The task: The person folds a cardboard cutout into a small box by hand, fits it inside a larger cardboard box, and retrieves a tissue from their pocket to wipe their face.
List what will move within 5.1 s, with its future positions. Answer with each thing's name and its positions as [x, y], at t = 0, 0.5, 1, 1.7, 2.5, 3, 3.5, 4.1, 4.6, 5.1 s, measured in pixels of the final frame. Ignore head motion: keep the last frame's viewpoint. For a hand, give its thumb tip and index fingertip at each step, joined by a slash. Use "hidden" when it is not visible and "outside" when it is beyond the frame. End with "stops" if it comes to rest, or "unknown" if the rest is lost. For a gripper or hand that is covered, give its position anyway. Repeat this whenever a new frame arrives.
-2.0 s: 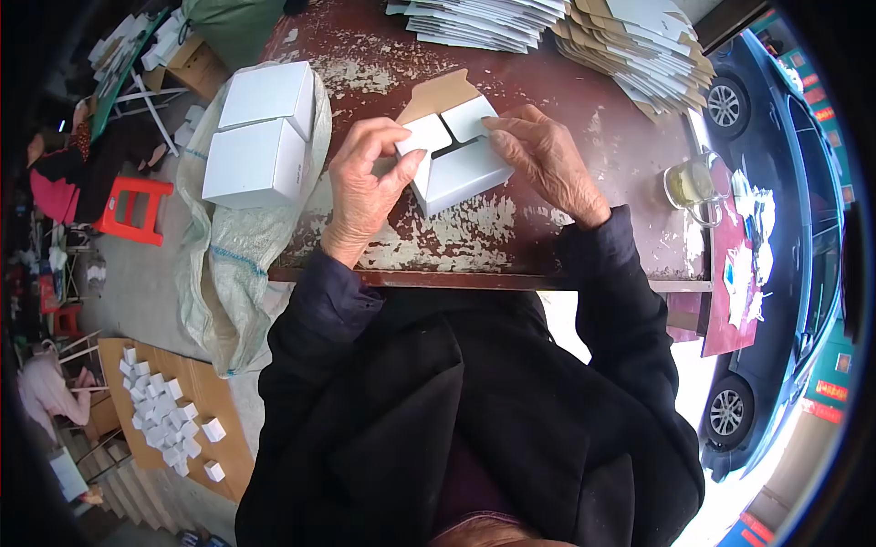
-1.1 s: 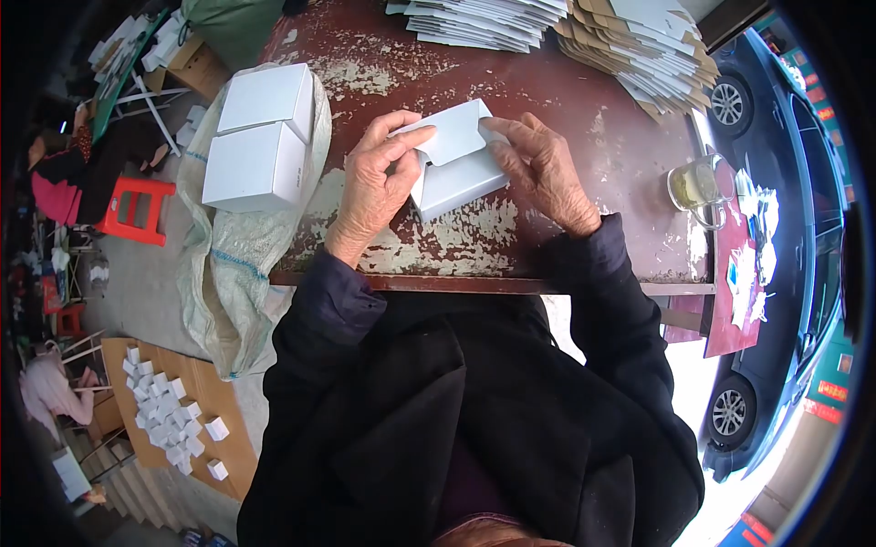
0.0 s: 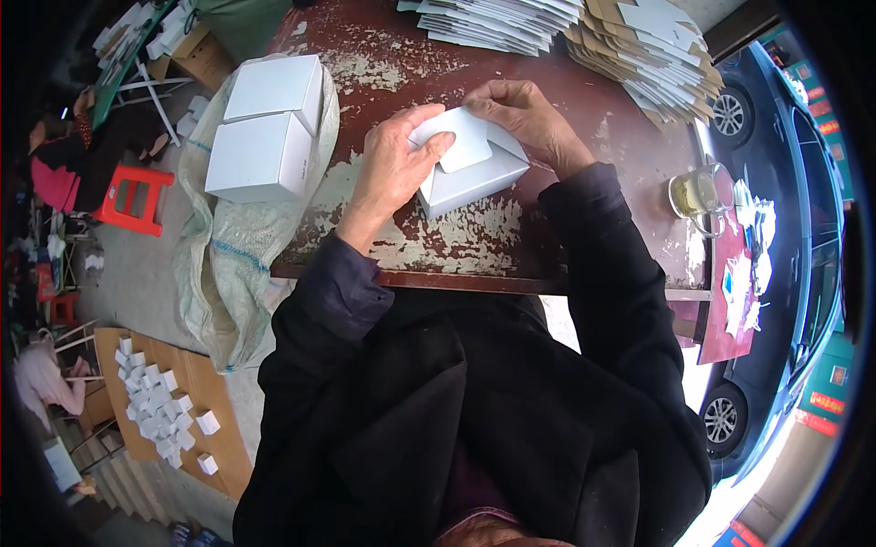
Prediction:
white cardboard box: [468, 160] [463, 165] [461, 169] [464, 170] [464, 171] [464, 170] [465, 171] [468, 167] [462, 180] [431, 179]
left hand: [448, 139]/[443, 122] [434, 126]/[432, 127] [432, 129]/[429, 132] [452, 156]/[436, 137] [446, 154]/[426, 140] [446, 130]/[436, 129] [452, 140]/[425, 101] [477, 210]/[469, 111] [443, 207]/[460, 134] [423, 228]/[418, 173]
right hand: [468, 106]/[466, 110] [450, 117]/[454, 122] [456, 117]/[459, 124] [462, 147]/[456, 128] [467, 144]/[459, 123] [470, 127]/[459, 118] [487, 115]/[466, 116] [488, 119]/[469, 109] [484, 155]/[475, 149] [469, 198]/[474, 139]

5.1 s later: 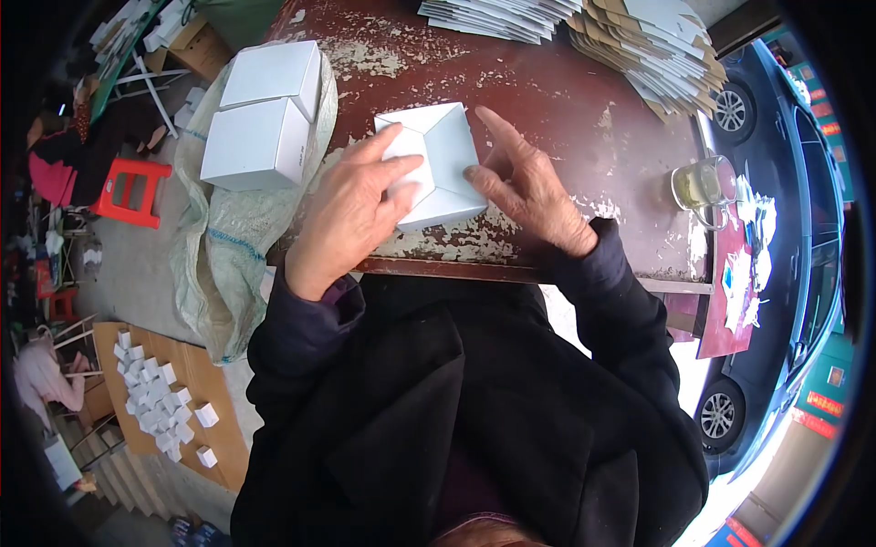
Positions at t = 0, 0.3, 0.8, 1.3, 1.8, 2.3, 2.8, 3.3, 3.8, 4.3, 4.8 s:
white cardboard box: [431, 164] [425, 161] [418, 159] [413, 147] [412, 150] [413, 149] [409, 144] [406, 147] stops
left hand: [422, 214]/[418, 158] [461, 220]/[432, 156] [447, 214]/[436, 174] [428, 192]/[440, 175] [416, 202]/[425, 190] [417, 202]/[405, 183] [419, 183]/[396, 150] [364, 140]/[362, 112] [356, 146]/[363, 114] [348, 142]/[352, 114] [430, 184]/[381, 103]
right hand: [470, 184]/[475, 124] [458, 175]/[461, 121] [463, 140]/[460, 129] [446, 179]/[441, 161] [469, 156]/[463, 148] [460, 161]/[455, 150] [450, 118]/[439, 110] [439, 112]/[427, 96] [444, 108]/[425, 93] [437, 127]/[434, 95] [436, 129]/[437, 90]

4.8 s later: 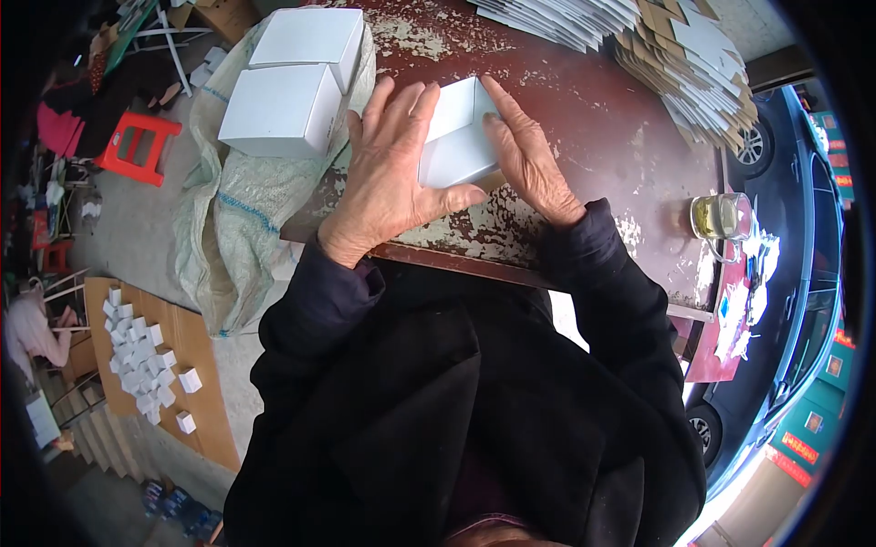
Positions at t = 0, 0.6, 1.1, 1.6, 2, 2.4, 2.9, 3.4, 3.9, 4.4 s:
white cardboard box: [449, 139] [457, 138] [457, 138] [452, 145] [451, 152] [452, 156] [458, 157] [458, 156] [465, 151] [465, 145]
left hand: [470, 177]/[434, 85] [452, 178]/[442, 79] [461, 177]/[435, 72] [459, 187]/[386, 88] [433, 167]/[395, 90] [413, 109]/[417, 105] [414, 101]/[420, 107] [412, 109]/[415, 106] [475, 189]/[454, 91] [477, 187]/[455, 90]
right hand: [485, 122]/[487, 82] [485, 116]/[476, 83] [465, 91]/[455, 84] [429, 98]/[433, 103] [439, 105]/[441, 105] [429, 104]/[431, 105] [453, 102]/[453, 107] [459, 96]/[452, 103] [469, 87]/[455, 84] [499, 122]/[495, 90]

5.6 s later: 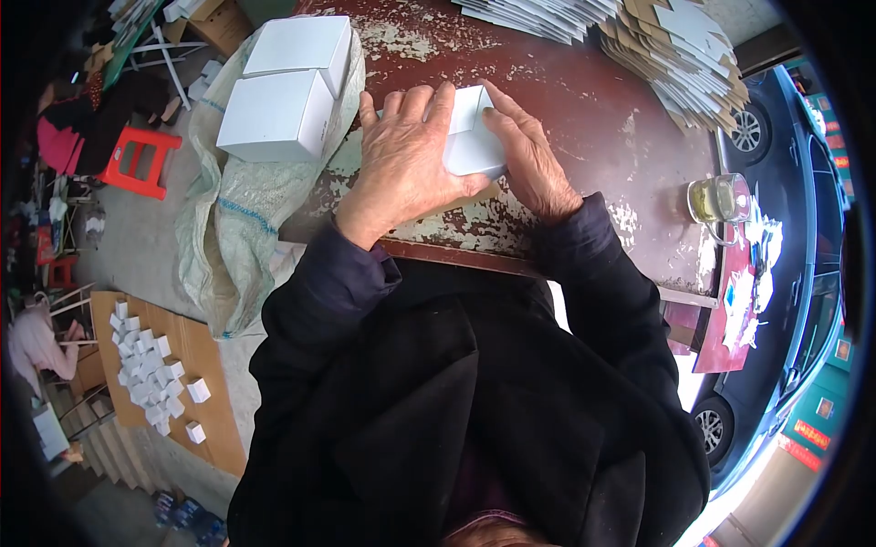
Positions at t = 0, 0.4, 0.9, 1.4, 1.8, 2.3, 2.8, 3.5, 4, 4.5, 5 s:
white cardboard box: [458, 137] [458, 136] [459, 137] [459, 136] [462, 141] [445, 133] [434, 122] [425, 140] [476, 164] [523, 171] [545, 181]
left hand: [478, 181]/[444, 89] [480, 181]/[453, 87] [482, 179]/[453, 84] [479, 180]/[450, 83] [472, 179]/[456, 82] [461, 150]/[404, 58] [419, 117]/[356, 63] [353, 133]/[378, 111] [423, 159]/[400, 99] [502, 280]/[417, 73] [531, 284]/[467, 90]
right hand: [493, 116]/[476, 90] [490, 115]/[475, 87] [487, 115]/[474, 86] [496, 118]/[476, 95] [509, 146]/[483, 98] [543, 154]/[519, 133] [510, 188]/[539, 132] [483, 198]/[462, 163] [486, 221]/[453, 180] [475, 252]/[473, 197] [543, 182]/[472, 177]

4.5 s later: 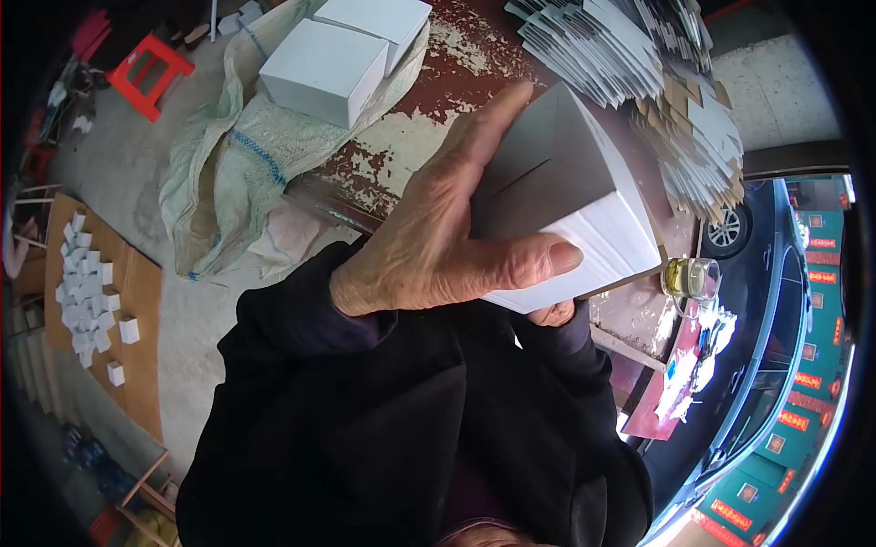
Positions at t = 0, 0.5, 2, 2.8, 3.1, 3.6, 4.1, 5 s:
white cardboard box: [564, 202] [572, 217] [503, 234] [494, 236] [487, 233] [485, 227] [470, 200] [508, 173]
left hand: [557, 284]/[531, 88] [560, 297]/[561, 121] [526, 218]/[493, 136] [507, 220]/[485, 151] [492, 204]/[475, 148] [480, 203]/[467, 150] [441, 179]/[437, 136] [417, 182]/[417, 149]
right hand: [476, 264]/[496, 213] [554, 219]/[492, 194] [492, 248]/[503, 206] [463, 247]/[484, 199] [455, 249]/[476, 200] [453, 243]/[463, 183] [468, 222]/[462, 177] [497, 218]/[482, 191]

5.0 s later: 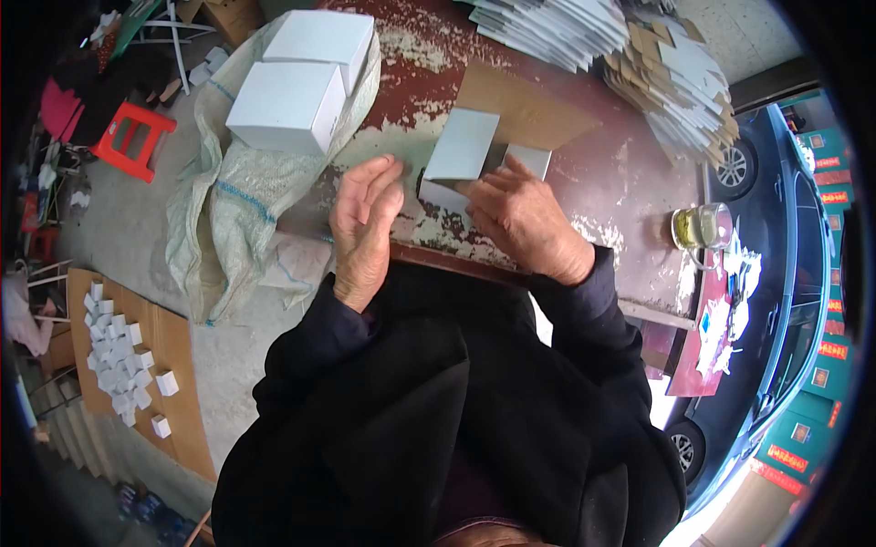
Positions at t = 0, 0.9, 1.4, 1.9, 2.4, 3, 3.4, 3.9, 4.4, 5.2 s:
left hand: [391, 194]/[386, 161] [346, 378]/[357, 365] [356, 365]/[365, 341] [385, 340]/[395, 321] [483, 325]/[501, 306] [507, 332]/[505, 314] [508, 340]/[511, 323] [501, 325]/[509, 327] [497, 341]/[504, 341] [498, 356]/[505, 345]
right hand: [481, 210]/[460, 187] [474, 286]/[470, 264] [473, 316]/[467, 296] [539, 353]/[529, 342] [531, 392]/[513, 375] [522, 408]/[502, 380] [521, 383]/[512, 370] [536, 364]/[539, 342] [529, 388]/[521, 373] [528, 393]/[521, 370]

